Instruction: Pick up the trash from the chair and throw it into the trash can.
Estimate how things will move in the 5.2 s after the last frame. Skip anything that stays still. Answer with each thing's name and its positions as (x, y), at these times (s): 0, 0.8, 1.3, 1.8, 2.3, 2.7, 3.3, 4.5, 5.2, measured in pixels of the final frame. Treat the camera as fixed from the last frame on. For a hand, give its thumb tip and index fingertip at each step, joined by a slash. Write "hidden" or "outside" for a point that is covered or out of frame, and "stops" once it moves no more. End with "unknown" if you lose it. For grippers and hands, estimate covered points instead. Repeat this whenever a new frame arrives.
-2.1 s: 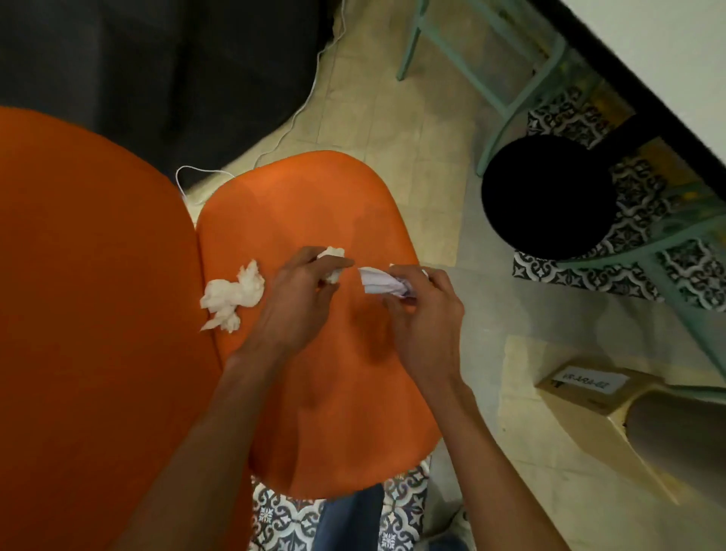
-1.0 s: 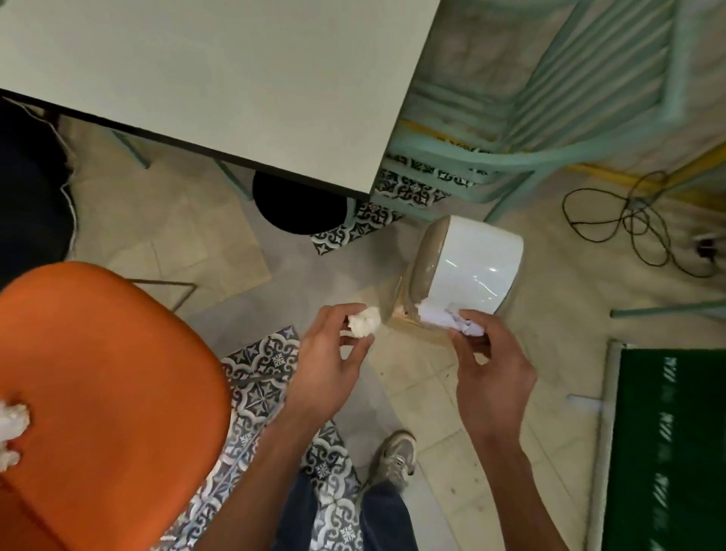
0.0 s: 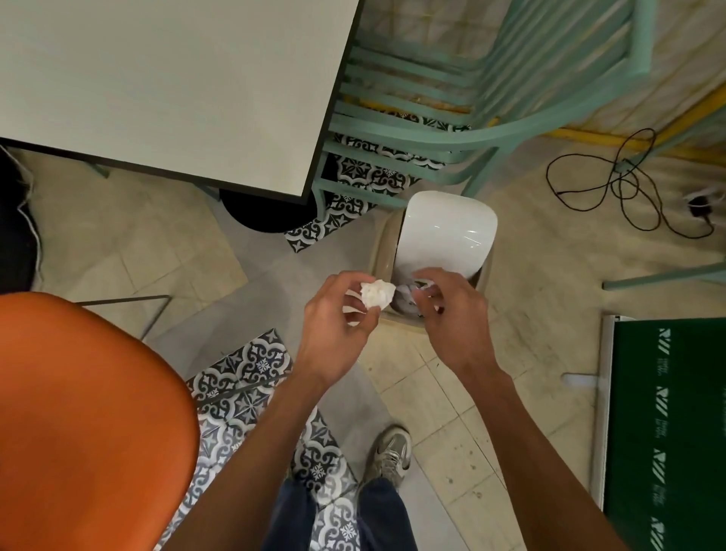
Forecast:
crumpled white tissue: outside outside outside outside outside outside outside (63, 395) (349, 314)
crumpled white tissue: outside outside outside outside outside outside (46, 448) (185, 334) (435, 299)
white trash can swing lid: (446, 236) (448, 225) (438, 255) (440, 264) stops
left hand: (375, 308)/(374, 281) (393, 278)/(378, 245) (334, 302)/(318, 270) (49, 392)/(52, 382) outside outside outside (65, 406)/(51, 396) (350, 323)/(344, 304)
right hand: (417, 288)/(418, 277) (448, 307)/(438, 271) (409, 296)/(408, 270) (169, 356)/(172, 339) outside outside (6, 456)/outside (136, 372)/(135, 354) (440, 310)/(438, 301)

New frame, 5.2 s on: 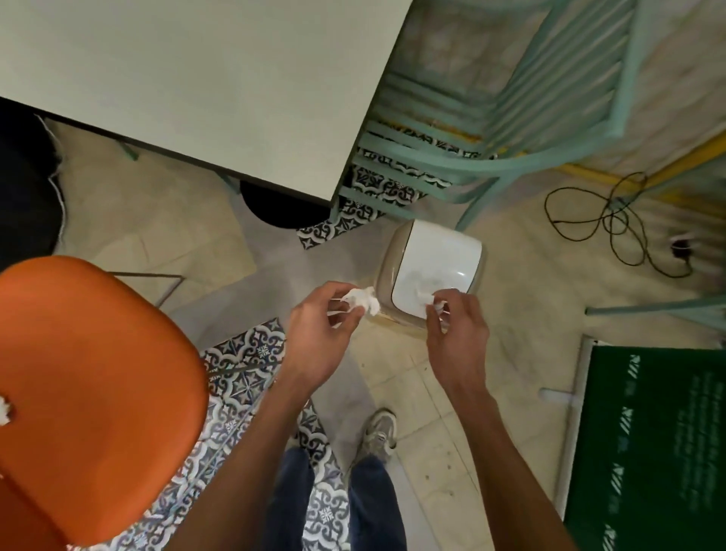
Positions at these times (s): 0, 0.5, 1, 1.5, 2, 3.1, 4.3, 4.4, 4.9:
crumpled white tissue: (362, 301) (382, 303) (417, 291) (404, 297) hidden hidden hidden hidden hidden
crumpled white tissue: (431, 300) (408, 289) hidden hidden hidden hidden hidden hidden hidden
crumpled white tissue: (3, 411) (3, 411) (3, 411) (3, 411) (3, 411) (17, 408) (284, 323) (324, 317) (422, 292)
white trash can swing lid: (438, 268) (446, 247) (444, 251) (447, 245) (434, 253) (434, 253) (434, 253) (434, 253) (445, 248)
left hand: (361, 308)/(359, 292) (376, 309)/(374, 293) (403, 293)/(409, 276) (392, 291)/(395, 269) (272, 308)/(277, 303) (28, 411)/(21, 408) (270, 332)/(273, 323) (305, 322)/(308, 313) (392, 271)/(388, 247)
right hand: (435, 308)/(434, 300) (418, 298)/(416, 280) (427, 290)/(425, 279) (438, 304)/(430, 283) (339, 304)/(336, 295) (55, 375)/(53, 367) (283, 330)/(291, 310) (323, 324)/(339, 308) (436, 302)/(433, 292)

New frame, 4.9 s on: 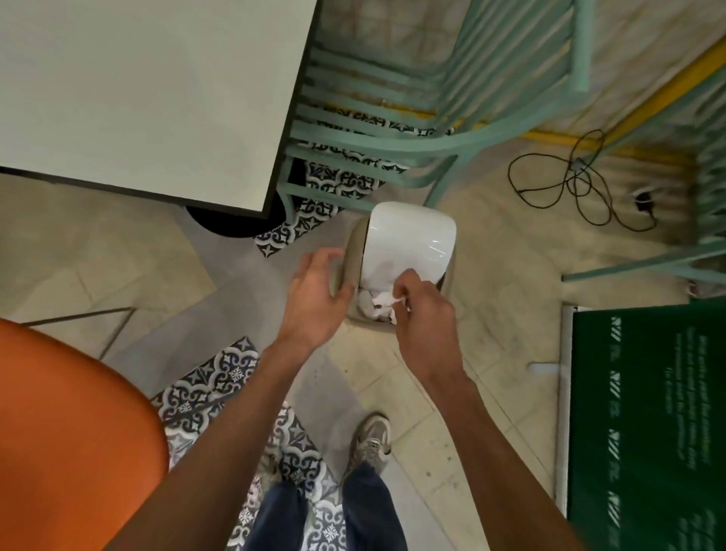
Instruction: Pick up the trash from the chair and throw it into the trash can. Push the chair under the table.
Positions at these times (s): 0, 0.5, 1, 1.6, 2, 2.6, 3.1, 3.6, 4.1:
white trash can swing lid: (408, 245) (410, 241) (410, 245) (401, 268) (400, 270) (408, 267) stops
left hand: (351, 282)/(343, 254) (361, 280)/(351, 237) (362, 279)/(351, 236) (362, 286)/(367, 232) (362, 291)/(364, 239) outside unknown
right hand: (407, 309)/(401, 300) (368, 301)/(368, 303) (366, 299)/(368, 300) (411, 279)/(422, 245) (407, 289)/(419, 251) (224, 383)/(245, 306) unknown

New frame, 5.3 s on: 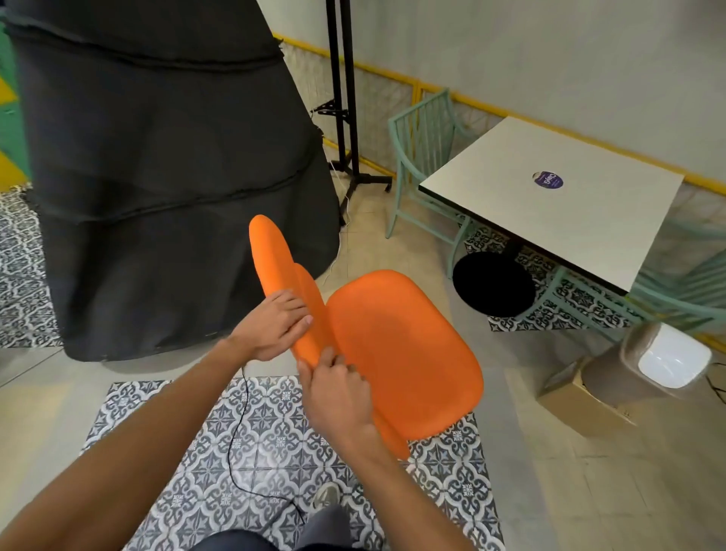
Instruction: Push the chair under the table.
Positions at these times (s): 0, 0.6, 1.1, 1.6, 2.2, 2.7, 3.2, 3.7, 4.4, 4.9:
orange chair: (357, 347) (353, 329) (390, 322) (418, 313) (416, 284) (427, 269) (426, 271) (425, 261) (457, 222) (477, 209)
left hand: (311, 316)/(308, 324) (306, 291)/(300, 300) (380, 294)/(366, 303) (402, 289)/(387, 292) (388, 266)/(380, 274) (399, 257)/(390, 266) (374, 249)/(370, 257) (379, 241)/(374, 247) (411, 205)/(407, 210) (426, 191)/(422, 195)
right hand: (302, 363)/(328, 365) (303, 370)/(337, 364) (387, 351)/(416, 333) (486, 326)/(497, 342) (464, 305)/(461, 319) (475, 294)/(471, 308) (462, 300)/(467, 321) (472, 292)/(471, 307) (498, 246)/(496, 260) (504, 225)/(505, 242)

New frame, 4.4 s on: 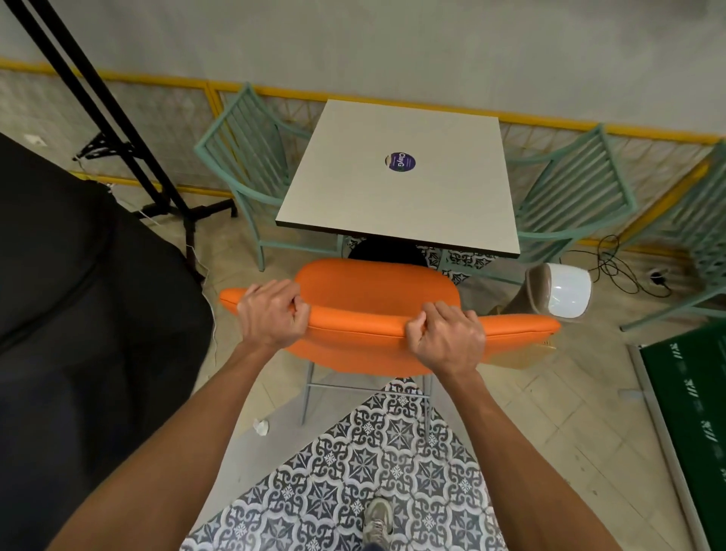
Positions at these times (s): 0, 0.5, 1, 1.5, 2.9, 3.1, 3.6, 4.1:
orange chair: (377, 322) (388, 285) (379, 279) (345, 270) (395, 247) (399, 252) (397, 258) (384, 266)
left hand: (294, 300)/(292, 308) (302, 267)/(299, 272) (341, 278)/(325, 289) (308, 269)/(296, 279) (354, 244)/(346, 256) (352, 246)/(346, 257) (362, 242)/(348, 261) (356, 115)/(344, 65)
right hand: (427, 311)/(432, 326) (418, 277)/(427, 294) (416, 275)/(437, 301) (387, 279)/(402, 305) (433, 252)/(447, 269) (432, 254)/(444, 273) (425, 245)/(441, 268) (405, 115)/(434, 81)

